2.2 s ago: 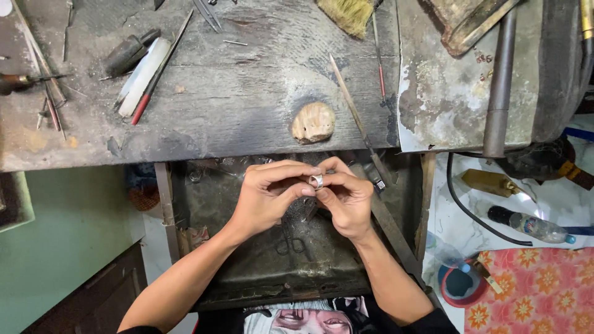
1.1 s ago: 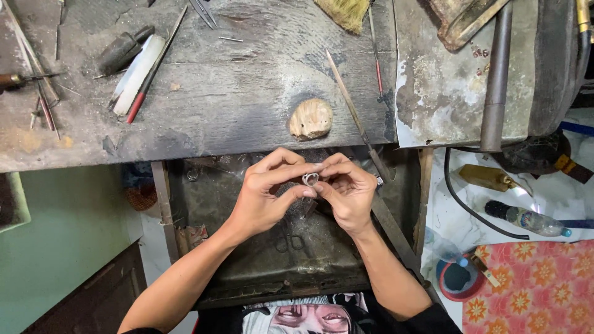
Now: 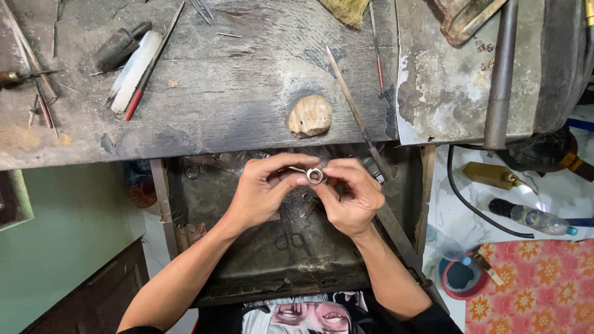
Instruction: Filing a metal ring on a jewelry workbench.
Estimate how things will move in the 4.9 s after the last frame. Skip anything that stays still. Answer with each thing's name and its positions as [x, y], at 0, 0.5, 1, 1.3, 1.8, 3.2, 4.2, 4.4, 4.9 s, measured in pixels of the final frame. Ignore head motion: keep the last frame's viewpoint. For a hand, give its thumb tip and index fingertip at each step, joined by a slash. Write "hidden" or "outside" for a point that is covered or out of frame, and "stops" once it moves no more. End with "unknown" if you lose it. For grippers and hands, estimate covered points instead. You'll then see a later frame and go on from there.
silver metal ring: [315, 175] [312, 173] [312, 170] [311, 166] [305, 167] [299, 159] [336, 108] stops
needle file with red handle: [377, 47] [377, 47] [377, 47] [377, 47] [377, 47] [385, 47] [357, 149] [360, 148] [353, 149]
left hand: [307, 179]/[313, 161] [309, 176]/[311, 157] [311, 174]/[312, 171] [309, 172]/[311, 174] [308, 178]/[310, 172] [303, 168]/[303, 161] [329, 120]/[344, 103] [330, 120]/[343, 105] [329, 123]/[338, 108]
right hand: [312, 176]/[324, 173] [312, 178]/[329, 165] [316, 177]/[332, 161] [314, 173]/[330, 158] [310, 171]/[317, 156] [388, 71]/[387, 51] [366, 186]/[372, 166] [364, 178]/[370, 161] [361, 178]/[363, 159]

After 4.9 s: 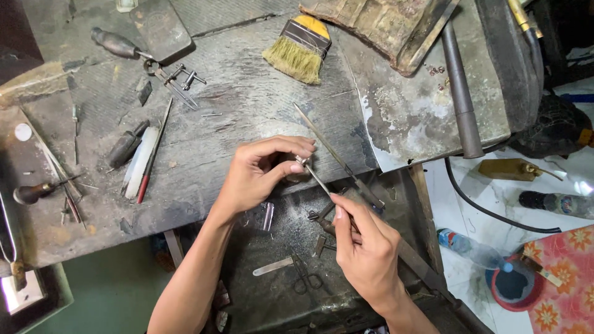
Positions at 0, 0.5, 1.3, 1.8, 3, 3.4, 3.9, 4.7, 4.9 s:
needle file with red handle: [326, 189] [318, 180] [306, 164] [308, 170] [307, 167] [313, 176] [321, 191] [316, 179] [312, 174]
left hand: [302, 170]/[305, 157] [300, 165]/[293, 122] [298, 166]/[292, 123] [295, 161]/[289, 123] stops
right hand: [338, 213]/[335, 196] [326, 197]/[322, 179] [317, 186]/[309, 168] [320, 188]/[309, 177] [318, 182]/[307, 173] [320, 187]/[308, 179] [333, 207]/[320, 196] [325, 193]/[313, 184] [321, 187]/[310, 180]

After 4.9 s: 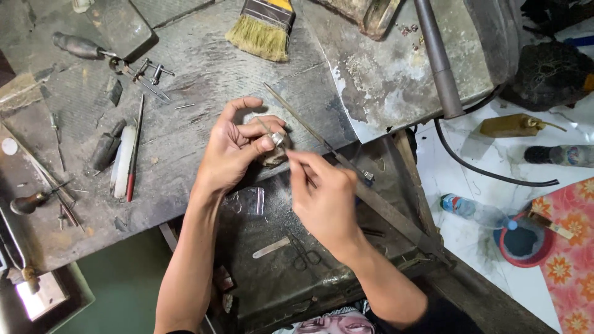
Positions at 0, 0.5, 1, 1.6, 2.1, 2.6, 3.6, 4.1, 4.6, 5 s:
needle file with red handle: [285, 151] [301, 170] [286, 151] [299, 170] [289, 157] [282, 143] [290, 158] [278, 143] [297, 170] [300, 169]
right hand: [297, 164]/[284, 158] [313, 186]/[299, 177] [297, 162]/[284, 152] [308, 189]/[303, 174] [298, 167]/[287, 158] [293, 156]/[282, 147] [302, 164]/[289, 157] [293, 157]/[278, 151] [309, 182]/[294, 174] [313, 182]/[298, 175]

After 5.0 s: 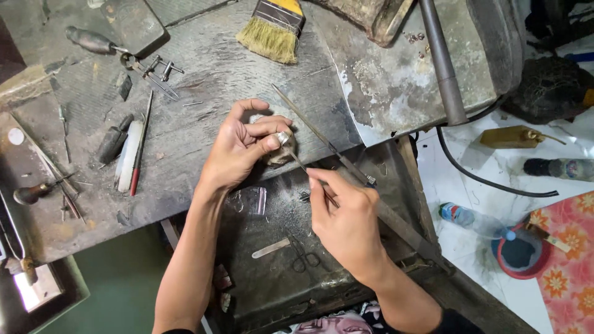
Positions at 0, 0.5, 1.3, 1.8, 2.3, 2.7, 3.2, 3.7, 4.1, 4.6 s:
needle file with red handle: [306, 171] [292, 150] [289, 141] [301, 160] [300, 161] [299, 159] [288, 141] [301, 165] [305, 167] [301, 158]
right hand: [319, 184]/[304, 176] [304, 160]/[289, 156] [301, 158]/[286, 148] [315, 177]/[300, 161] [315, 178]/[297, 162] [312, 175]/[296, 161] [302, 158]/[287, 148] [316, 179]/[299, 169] [318, 183]/[303, 172] [309, 165]/[296, 161]

